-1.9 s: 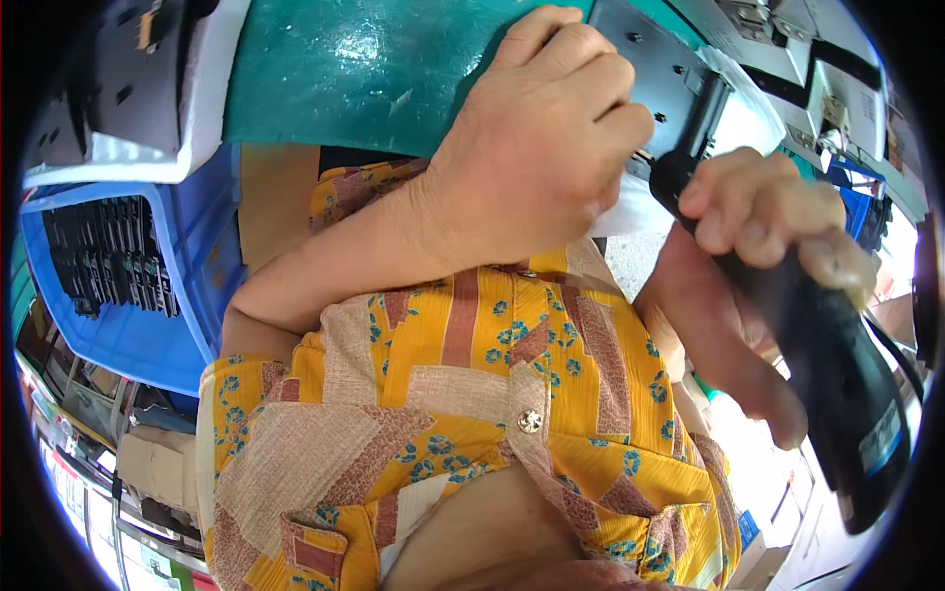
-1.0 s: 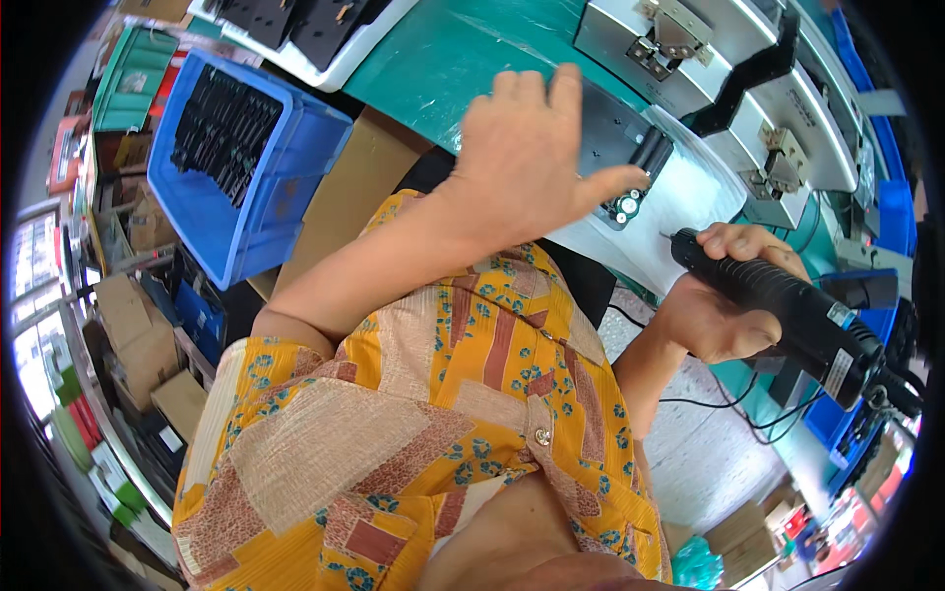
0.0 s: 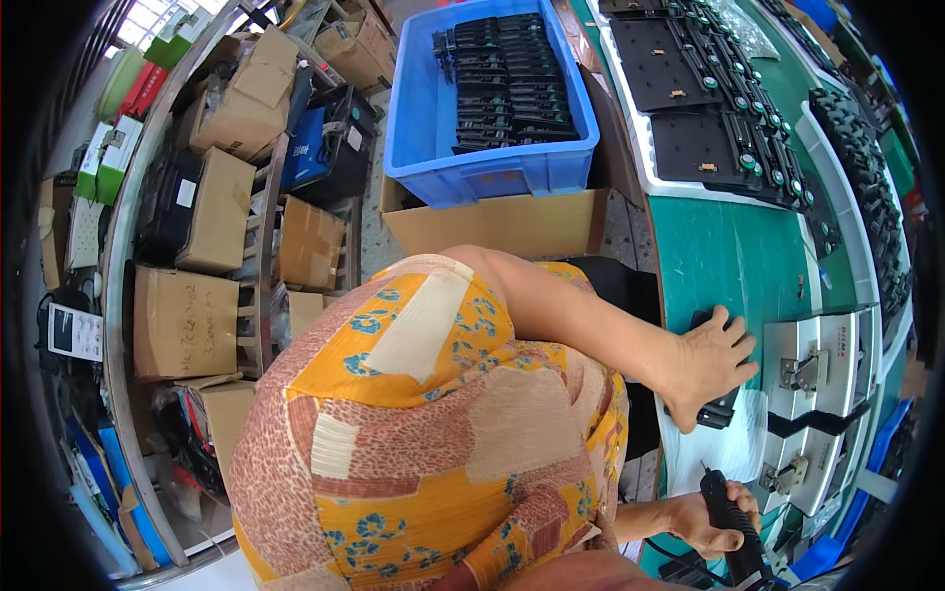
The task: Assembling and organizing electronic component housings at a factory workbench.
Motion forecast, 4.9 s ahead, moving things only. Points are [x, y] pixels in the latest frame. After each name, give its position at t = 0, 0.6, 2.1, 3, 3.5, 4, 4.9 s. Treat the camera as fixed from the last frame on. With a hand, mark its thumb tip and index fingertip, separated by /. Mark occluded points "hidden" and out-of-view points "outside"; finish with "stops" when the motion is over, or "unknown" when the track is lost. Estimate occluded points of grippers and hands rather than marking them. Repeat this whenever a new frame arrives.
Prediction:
black electric screwdriver: [732, 529] [733, 528] [739, 512] [744, 503] [747, 505] [750, 489] [739, 513]
black plastic housing plate: [716, 377] [708, 286] [691, 325] [443, 41] [430, 62] [411, 68] [447, 61]
left hand: [684, 417]/[746, 365] [650, 234]/[688, 213] [661, 316]/[676, 306] [429, 19]/[435, 14] [425, 47]/[427, 48] [387, 60]/[384, 62] [433, 52]/[434, 44]
right hand: [740, 543]/[755, 506] [726, 546]/[751, 500] [760, 548]/[769, 512] [774, 540]/[784, 516] [782, 525]/[786, 508] [797, 485]/[796, 474] [790, 536]/[786, 537]

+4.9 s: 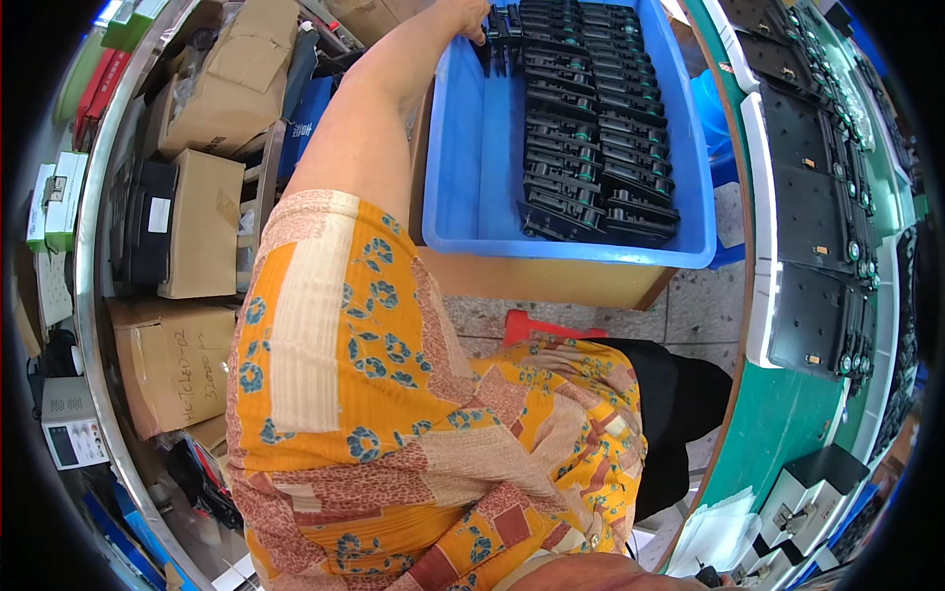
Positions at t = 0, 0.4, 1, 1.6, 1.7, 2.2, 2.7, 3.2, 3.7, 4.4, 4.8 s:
black electric screwdriver: [709, 578] [706, 580] [710, 579] outside outside outside outside outside outside [724, 580] [723, 582]
black plastic housing plate: [495, 44] [495, 46] [497, 44] [568, 50] [568, 50] [568, 50] [568, 50] [568, 50] hidden hidden hidden
black plastic housing plate: [809, 219] [809, 219] [809, 219] [809, 219] [809, 219] [809, 219] [813, 180] [813, 190] [848, 275] [749, 463] [747, 465]
left hand: [474, 28]/[476, 17] [475, 36]/[477, 18] [482, 43]/[481, 15] [654, 120]/[667, 100] [717, 189]/[735, 182] [791, 205]/[790, 115] [773, 217]/[782, 115] [767, 222]/[780, 123] [797, 279]/[828, 184] [722, 453]/[776, 451] [722, 451]/[771, 454]
right hand: outside outside outside outside/[720, 589] outside/[719, 584] outside/[713, 588] outside/[712, 588] outside/[708, 590] outside outside/[743, 566] outside/[745, 575]

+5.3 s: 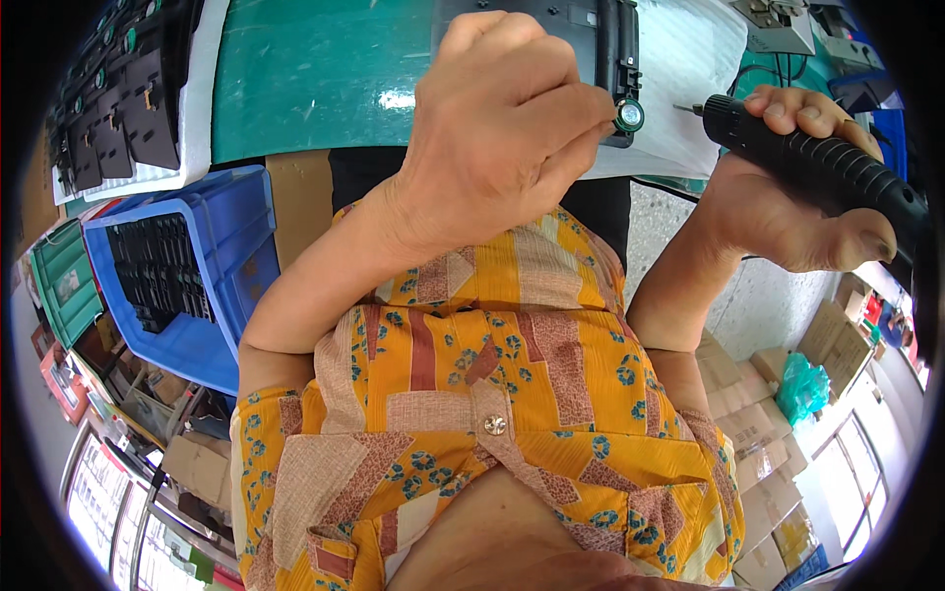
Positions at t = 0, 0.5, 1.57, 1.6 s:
black plastic housing plate: [546, 66] [540, 78] [533, 81] [533, 81]
right hand: [872, 294]/[852, 137] [868, 323]/[863, 158] stops

